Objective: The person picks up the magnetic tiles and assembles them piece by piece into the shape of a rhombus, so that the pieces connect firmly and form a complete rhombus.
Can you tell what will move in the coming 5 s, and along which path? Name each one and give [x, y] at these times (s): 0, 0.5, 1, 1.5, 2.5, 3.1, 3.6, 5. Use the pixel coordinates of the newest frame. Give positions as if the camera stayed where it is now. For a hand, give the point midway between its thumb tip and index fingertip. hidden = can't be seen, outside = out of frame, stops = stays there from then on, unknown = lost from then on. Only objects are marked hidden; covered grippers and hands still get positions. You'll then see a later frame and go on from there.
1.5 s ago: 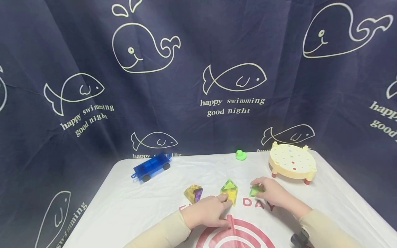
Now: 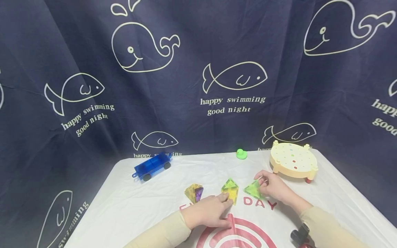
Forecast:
green triangular magnetic tile: [253, 189] [247, 194] [243, 194] [238, 193] [236, 192] hidden hidden hidden
yellow and purple magnetic tile assembly: [194, 192] [194, 192] [194, 192] [194, 192] [194, 192] [195, 192] [195, 192] [214, 192]
right hand: [261, 187] [252, 192] [246, 193] [241, 190] [239, 190] [237, 191] [237, 192] [233, 192]

